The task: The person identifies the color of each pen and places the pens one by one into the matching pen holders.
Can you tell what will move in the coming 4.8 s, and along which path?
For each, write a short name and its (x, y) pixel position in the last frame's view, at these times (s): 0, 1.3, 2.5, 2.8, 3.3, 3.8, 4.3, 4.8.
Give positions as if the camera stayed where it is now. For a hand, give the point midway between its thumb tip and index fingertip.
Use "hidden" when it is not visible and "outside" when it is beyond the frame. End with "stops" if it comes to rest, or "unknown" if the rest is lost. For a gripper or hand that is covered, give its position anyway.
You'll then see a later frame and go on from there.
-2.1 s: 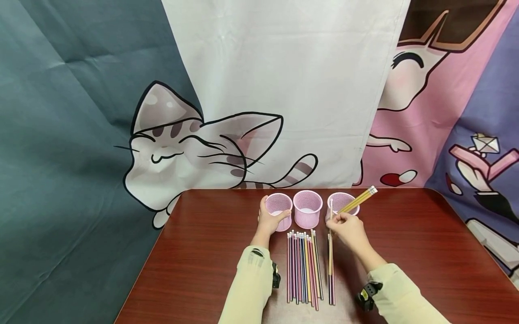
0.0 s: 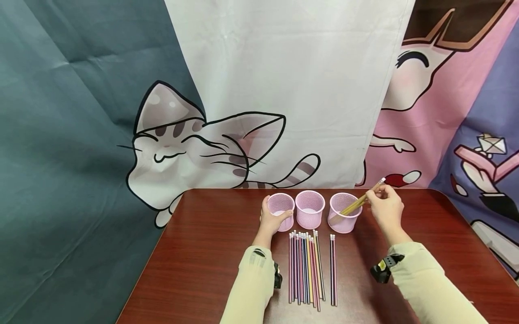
right hand: (374, 193) (367, 204) (319, 246) (318, 253) (319, 253) (319, 252) (318, 252) (318, 248)

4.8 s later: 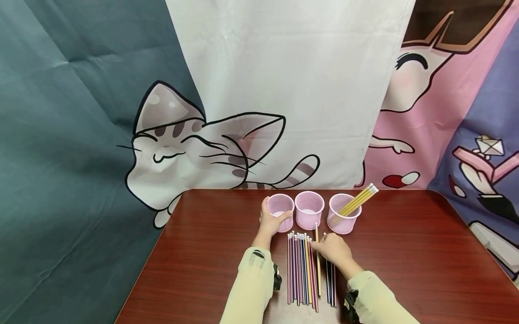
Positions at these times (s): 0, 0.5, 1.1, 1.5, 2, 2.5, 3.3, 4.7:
yellow pencil: (318, 259) (326, 252) (334, 241) (337, 229) (344, 218) (353, 198) (362, 193) (357, 206)
right hand: (317, 248) (326, 240) (331, 226) (335, 214) (344, 201) (358, 183) (372, 184) (369, 201)

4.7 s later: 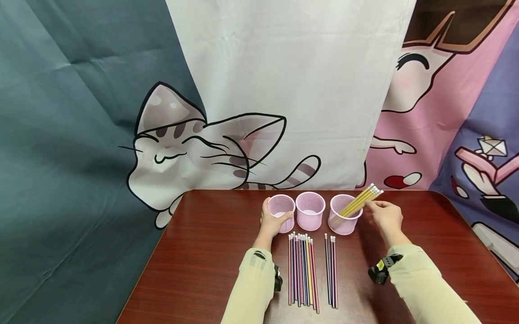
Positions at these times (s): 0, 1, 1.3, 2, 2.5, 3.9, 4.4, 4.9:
yellow pencil: (310, 270) (310, 270) (310, 270) (311, 268) (311, 266) (320, 232) (326, 220) (334, 203)
right hand: (371, 202) (309, 256) (311, 256) (310, 257) (310, 256) (320, 221) (328, 209) (338, 193)

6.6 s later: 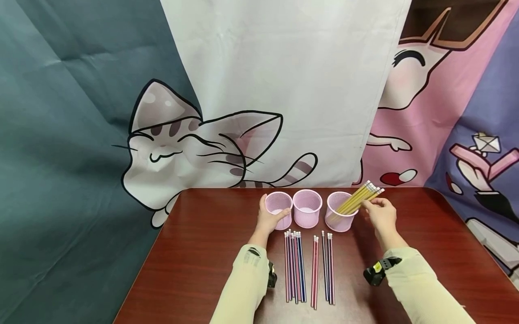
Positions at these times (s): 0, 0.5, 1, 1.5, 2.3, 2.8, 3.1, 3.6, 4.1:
red pencil: (332, 268) (332, 268) (332, 268) (332, 268) (333, 268) (333, 264) (333, 260) (331, 246) (331, 217)
right hand: (367, 202) (366, 203) (335, 246) (335, 251) (336, 251) (334, 247) (334, 242) (330, 227) (332, 196)

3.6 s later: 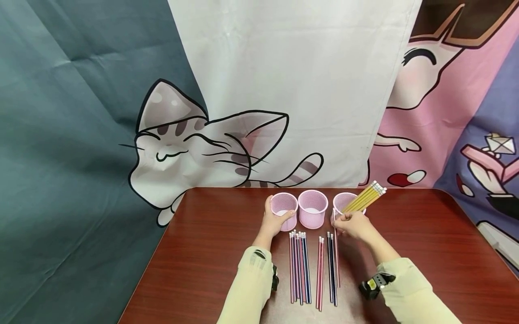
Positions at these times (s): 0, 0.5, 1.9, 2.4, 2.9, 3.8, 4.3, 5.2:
red pencil: (337, 248) (337, 218) (333, 181) (325, 193) (319, 202) stops
right hand: (336, 228) (339, 197) (343, 170) (334, 186) (329, 192) (338, 195) (327, 231) (325, 254)

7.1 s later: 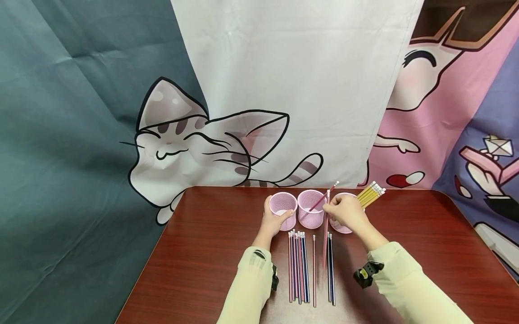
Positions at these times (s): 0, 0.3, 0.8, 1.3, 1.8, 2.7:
red pencil: (326, 229) (327, 217) (332, 190) (329, 189) (323, 199) (323, 201)
right hand: (330, 211) (333, 199) (341, 176) (341, 179) (332, 194) (336, 194)

